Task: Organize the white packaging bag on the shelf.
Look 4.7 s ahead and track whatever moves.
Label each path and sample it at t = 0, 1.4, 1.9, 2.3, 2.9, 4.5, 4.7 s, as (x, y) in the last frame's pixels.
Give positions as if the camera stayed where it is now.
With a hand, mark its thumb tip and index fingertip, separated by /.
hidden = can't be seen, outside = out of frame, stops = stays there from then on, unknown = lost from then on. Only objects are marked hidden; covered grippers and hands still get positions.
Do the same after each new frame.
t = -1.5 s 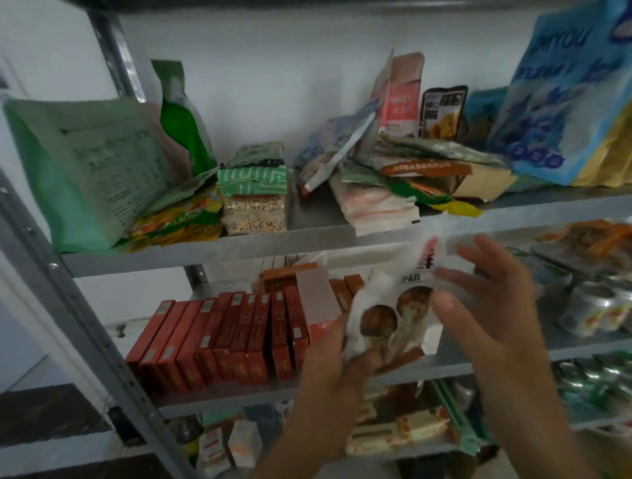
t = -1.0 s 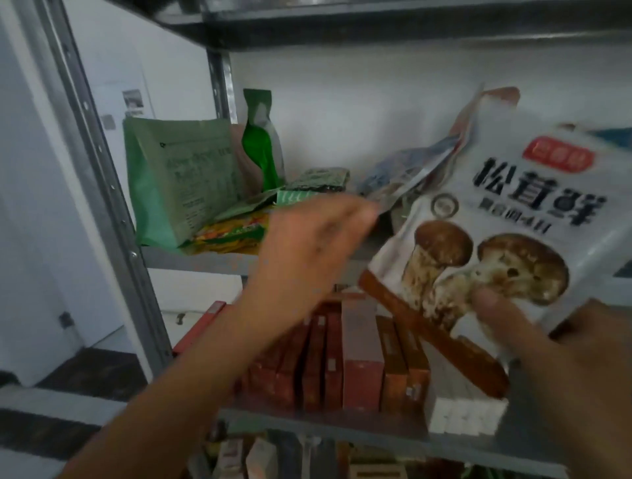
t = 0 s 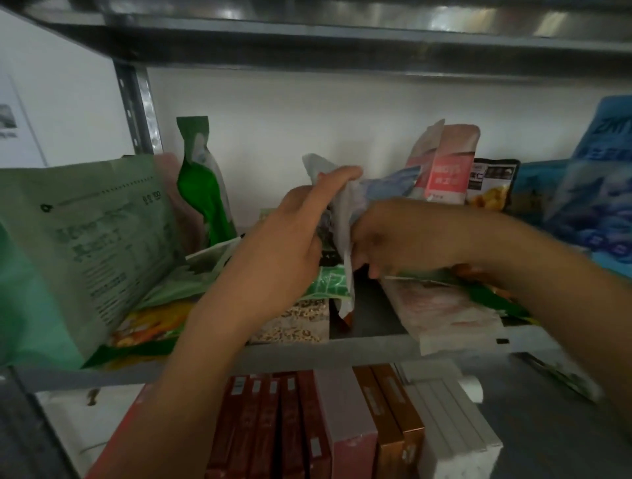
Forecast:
white mushroom seasoning bag: hidden (485, 206) (516, 380) outside outside (555, 299) (554, 235)
left hand: (319, 228)/(356, 160) (480, 328)/(459, 220) outside/(437, 434) outside outside (506, 471)/(516, 399) (459, 342)/(480, 322)
right hand: (356, 258)/(349, 266) (517, 168)/(516, 159) outside/(467, 359) outside outside outside/(571, 279) (599, 297)/(553, 233)

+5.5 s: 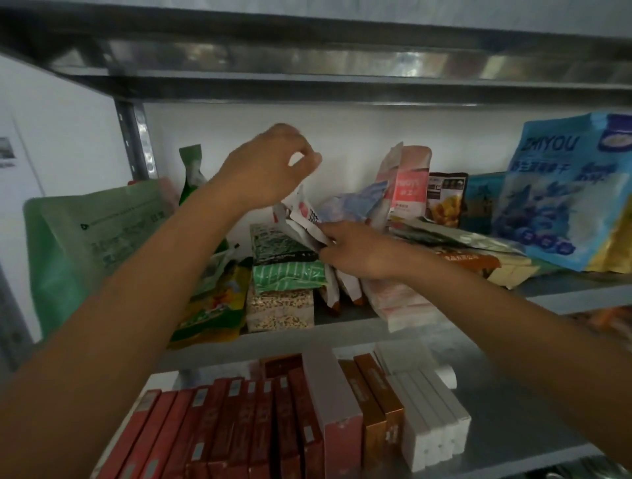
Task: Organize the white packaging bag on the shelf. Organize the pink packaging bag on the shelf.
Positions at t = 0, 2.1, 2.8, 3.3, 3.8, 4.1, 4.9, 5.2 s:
white mushroom seasoning bag: (321, 237) (332, 257) stops
pale blue pouch: (353, 205) (347, 207) (336, 204) (316, 188) (274, 199) (309, 216) stops
pink Seaways detergent pouch: (387, 183) (387, 183) (387, 183) (387, 183) (387, 183) (386, 185) (384, 191) (388, 162)
left hand: (321, 148)/(316, 149) (309, 228)/(318, 221) stops
right hand: (314, 250)/(310, 248) (341, 216)/(344, 217) (346, 204)/(349, 202) (312, 208)/(312, 195) (295, 219)/(276, 186) (353, 178)/(351, 138) (384, 200)/(388, 195) (399, 167)/(399, 164)

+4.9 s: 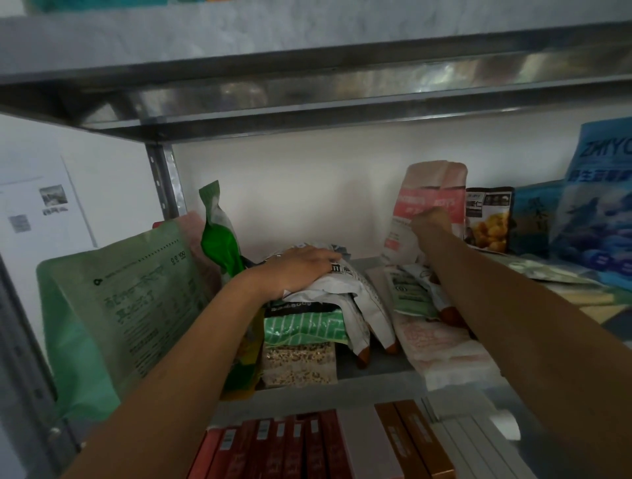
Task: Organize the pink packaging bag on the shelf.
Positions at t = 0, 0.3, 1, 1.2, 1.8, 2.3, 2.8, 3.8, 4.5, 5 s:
pink Seaways detergent pouch: (415, 212) (418, 182) hidden hidden hidden hidden hidden hidden hidden hidden
left hand: (331, 260)/(342, 251) (332, 259)/(342, 250) (430, 272)/(423, 171) (508, 310)/(503, 207) outside/(586, 288) outside outside outside outside (342, 261)/(328, 265)
right hand: (416, 223)/(421, 217) (430, 188)/(429, 186) (467, 228)/(438, 207) (518, 260)/(477, 247) outside outside/(616, 284) (614, 342)/(606, 327) outside outside (572, 145)/(579, 153)

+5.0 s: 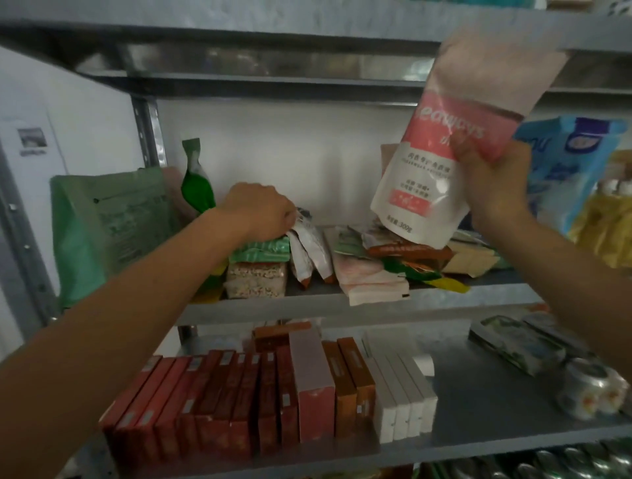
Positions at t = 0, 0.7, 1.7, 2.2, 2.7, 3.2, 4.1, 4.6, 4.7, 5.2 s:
white mushroom seasoning bag: (312, 243) (314, 243) (315, 243) (315, 240) (315, 241) (328, 240) stops
pink Seaways detergent pouch: (456, 143) (354, 161) (339, 186) stops
pink Seaways detergent pouch: (388, 158) (388, 158) (388, 158) (393, 184) (430, 173) (425, 190) (542, 375) (550, 430) (553, 442) (515, 414)
left hand: (298, 209)/(288, 214) (297, 211)/(301, 193) (300, 210)/(307, 199) (300, 211)/(305, 199) (301, 212)/(306, 202) (362, 234)/(381, 151) (487, 383)/(460, 383) outside/(460, 400) outside/(486, 428) (490, 422)/(471, 409)
right hand: (452, 129)/(453, 134) (359, 148)/(357, 160) (387, 149)/(410, 123) (386, 203)/(395, 201) (410, 178)/(420, 178) (423, 177)/(426, 173) (579, 374)/(513, 349) (559, 418)/(546, 394) (554, 422)/(541, 404) (560, 414)/(484, 391)

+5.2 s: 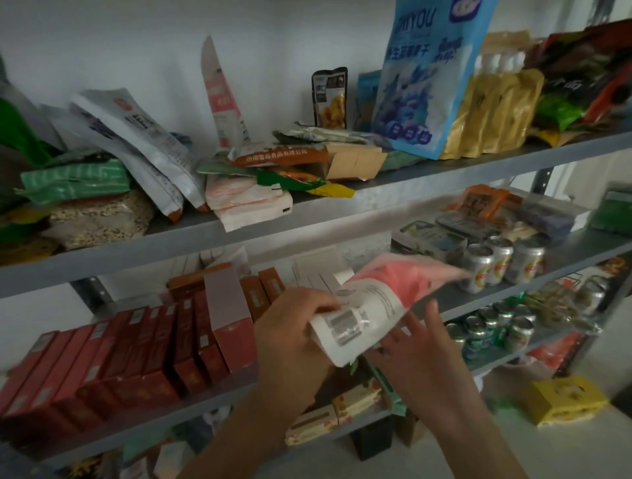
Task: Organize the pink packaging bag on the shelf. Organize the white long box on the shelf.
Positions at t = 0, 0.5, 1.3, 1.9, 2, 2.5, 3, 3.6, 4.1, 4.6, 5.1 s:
pink Seaways detergent pouch: (383, 301) (438, 273) (408, 282) (445, 88) (436, 39) (284, 15) (256, 64) (251, 92) (246, 88) stops
left hand: (359, 314)/(340, 307) (388, 331)/(362, 287) (387, 324)/(393, 298) (327, 153)/(322, 148) (265, 144)/(253, 116) (261, 190)/(247, 158) (258, 188)/(246, 161) (257, 185)/(243, 157) (257, 186)/(243, 157) (256, 186)/(240, 154) (261, 183)/(229, 170)
right hand: (419, 292)/(372, 288) (438, 270)/(435, 251) (408, 269)/(399, 242) (443, 141)/(440, 110) (427, 69)/(442, 53) (280, 30)/(286, 23) (255, 67)/(257, 65) (265, 110)/(276, 104) (278, 132)/(282, 131) (316, 129)/(315, 120) (291, 197)/(270, 138)

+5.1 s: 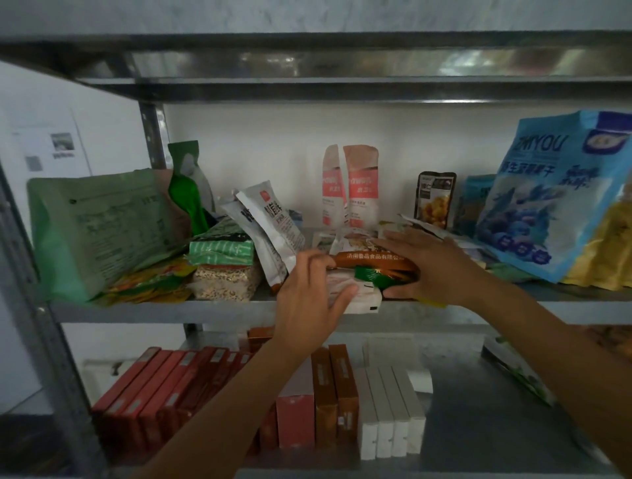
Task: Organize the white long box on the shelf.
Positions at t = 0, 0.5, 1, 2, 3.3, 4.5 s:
bunch of green, yellow and orange packets: (375, 263) (396, 250) (400, 245) (366, 246) (407, 182) (457, 235)
long white box-shaped pack: (354, 293) (354, 293) (354, 293) (354, 293) (349, 266) (344, 275)
left hand: (356, 279)/(331, 261) (343, 276)/(330, 265) (352, 262)/(347, 246) (361, 302)/(343, 267) (345, 293)/(343, 283) (325, 303)/(338, 286)
right hand: (381, 294)/(372, 235) (399, 269)/(397, 240) (407, 257)/(407, 228) (375, 261)/(375, 232) (423, 160)/(427, 145) (378, 290)/(352, 311)

